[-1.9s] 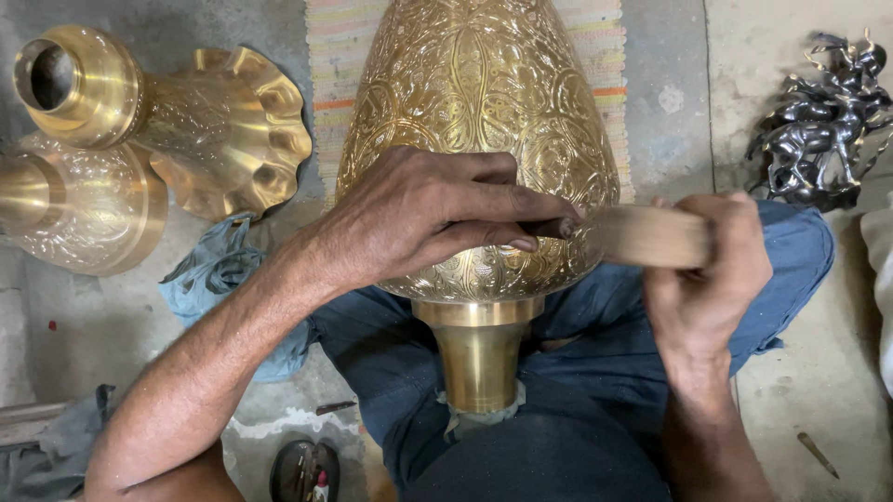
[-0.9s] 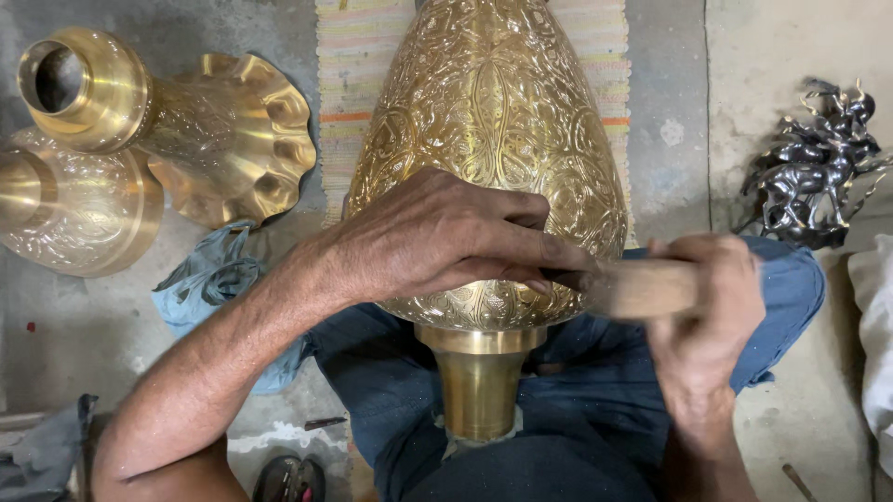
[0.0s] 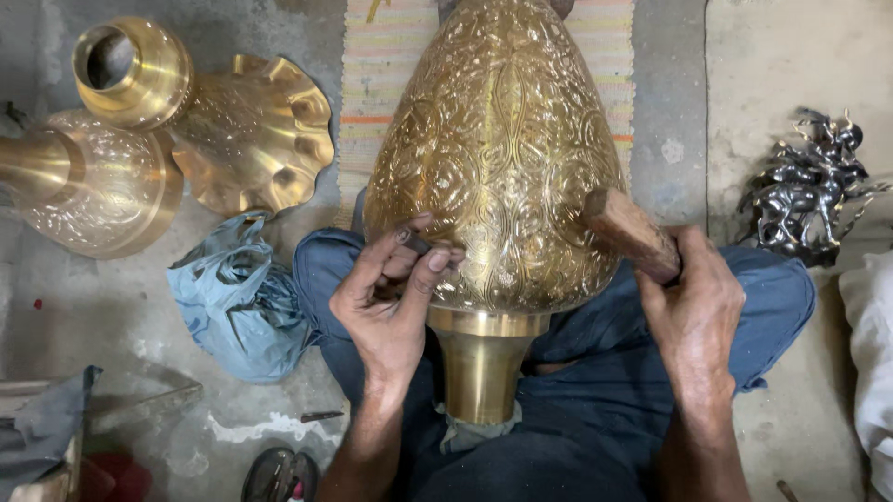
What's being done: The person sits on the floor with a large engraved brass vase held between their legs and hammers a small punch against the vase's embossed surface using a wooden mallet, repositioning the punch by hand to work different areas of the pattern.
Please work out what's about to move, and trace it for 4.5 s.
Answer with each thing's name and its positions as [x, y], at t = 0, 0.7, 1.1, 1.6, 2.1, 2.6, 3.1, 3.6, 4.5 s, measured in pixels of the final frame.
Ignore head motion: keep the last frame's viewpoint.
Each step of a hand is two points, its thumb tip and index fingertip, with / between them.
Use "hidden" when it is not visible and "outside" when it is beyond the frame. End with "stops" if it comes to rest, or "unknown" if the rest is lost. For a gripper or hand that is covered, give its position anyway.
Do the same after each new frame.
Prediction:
wooden mallet stick: [645, 243] [640, 136] [652, 105] [658, 141] [648, 132] [643, 144] [664, 143] [664, 141] [632, 146]
small metal punch: [426, 247] [489, 226] [491, 225] [494, 227] [495, 220] [496, 224] stops
left hand: [439, 259]/[416, 224] [510, 243]/[485, 209] [507, 244]/[487, 204] [512, 241]/[495, 209] [506, 241]/[487, 203] [506, 242]/[490, 211] [506, 245]/[492, 205] [509, 244]/[497, 209] [510, 246]/[501, 208]
right hand: [643, 264]/[667, 237] [642, 146]/[643, 104] [628, 116]/[638, 65] [651, 160]/[657, 100] [652, 167]/[658, 98] [652, 170]/[664, 112] [654, 176]/[662, 116] [660, 167]/[673, 116] [645, 182]/[660, 131]

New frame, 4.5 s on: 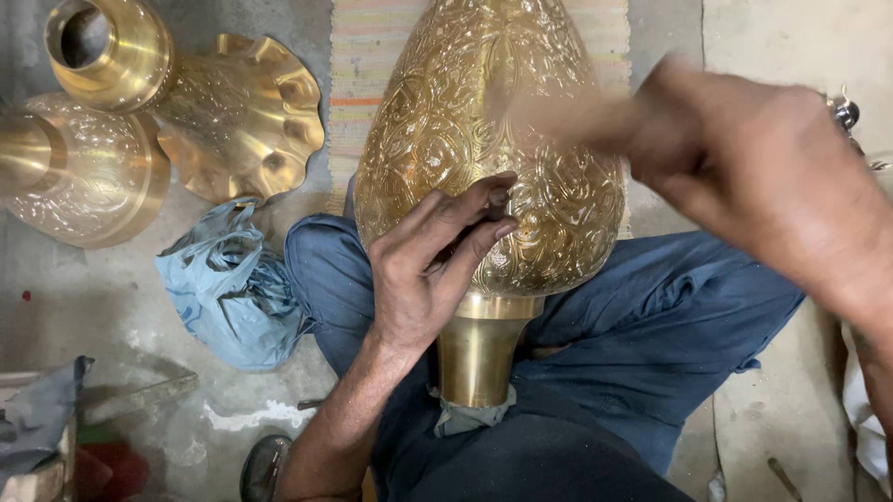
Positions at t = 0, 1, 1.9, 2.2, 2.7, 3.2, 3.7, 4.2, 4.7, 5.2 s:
wooden mallet stick: [628, 123] [679, 120] [656, 137] [667, 155] [666, 154] [654, 152] [659, 136] [653, 137] [652, 175] [656, 171]
small metal punch: [495, 204] [500, 201] [499, 202] [499, 206] [499, 214] [505, 207] [509, 206] [511, 206] [508, 218] [507, 218]
right hand: [640, 160]/[656, 107] [665, 131]/[680, 87] [643, 163]/[673, 119] [659, 174]/[674, 124] [656, 168]/[671, 124] [654, 175]/[672, 128] [653, 183]/[673, 133] [647, 179]/[671, 140] [648, 188]/[674, 141] [655, 182]/[669, 155]

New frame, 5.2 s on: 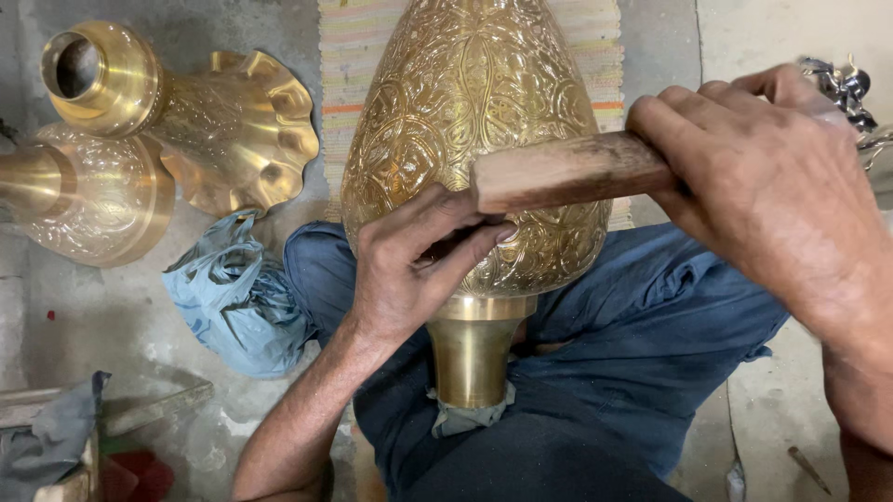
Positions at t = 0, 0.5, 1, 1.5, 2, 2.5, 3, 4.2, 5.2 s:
wooden mallet stick: [645, 160] [671, 98] [645, 170] [619, 174] [636, 125] [578, 110] [530, 129] [575, 127] [598, 148]
small metal punch: [495, 218] [502, 202] [453, 214] [402, 227] [462, 239] [455, 248] [447, 247] [444, 245] hidden
left hand: [500, 233]/[493, 198] [500, 234]/[489, 187] [501, 236]/[500, 190] [425, 235]/[387, 203] [482, 244]/[453, 218] [479, 249]/[444, 236] [466, 255]/[426, 239] [468, 250]/[436, 235] [473, 252]/[450, 237]
right hand: [645, 171]/[657, 143] [651, 168]/[665, 125] [645, 178]/[661, 140] [620, 191]/[638, 150] [627, 137]/[607, 85] [597, 110]/[562, 59] [552, 127]/[512, 66] [604, 146]/[585, 90] [603, 165]/[584, 104]

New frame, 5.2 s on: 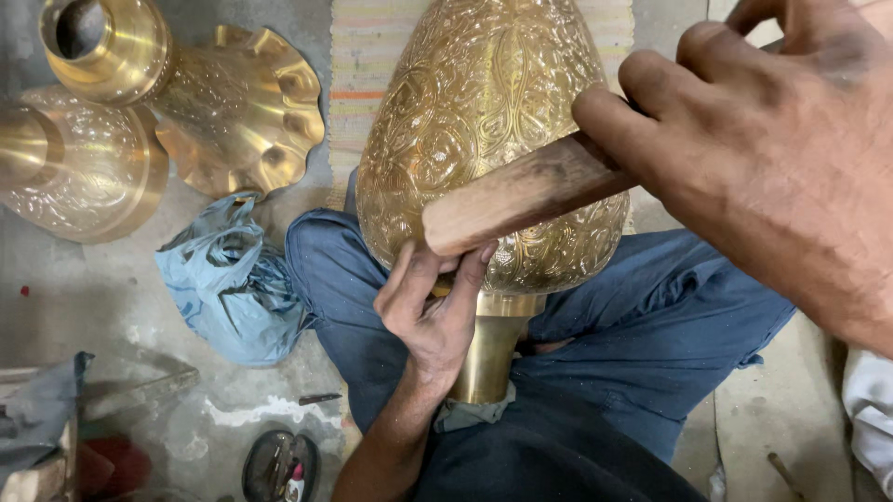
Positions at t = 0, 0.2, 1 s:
wooden mallet stick: [621, 151] [605, 156] [640, 216]
left hand: [483, 248]/[461, 231] [487, 247]/[458, 224] [493, 275]/[491, 246]
right hand: [624, 168]/[612, 105] [619, 161]/[608, 107] [647, 205]/[649, 176]

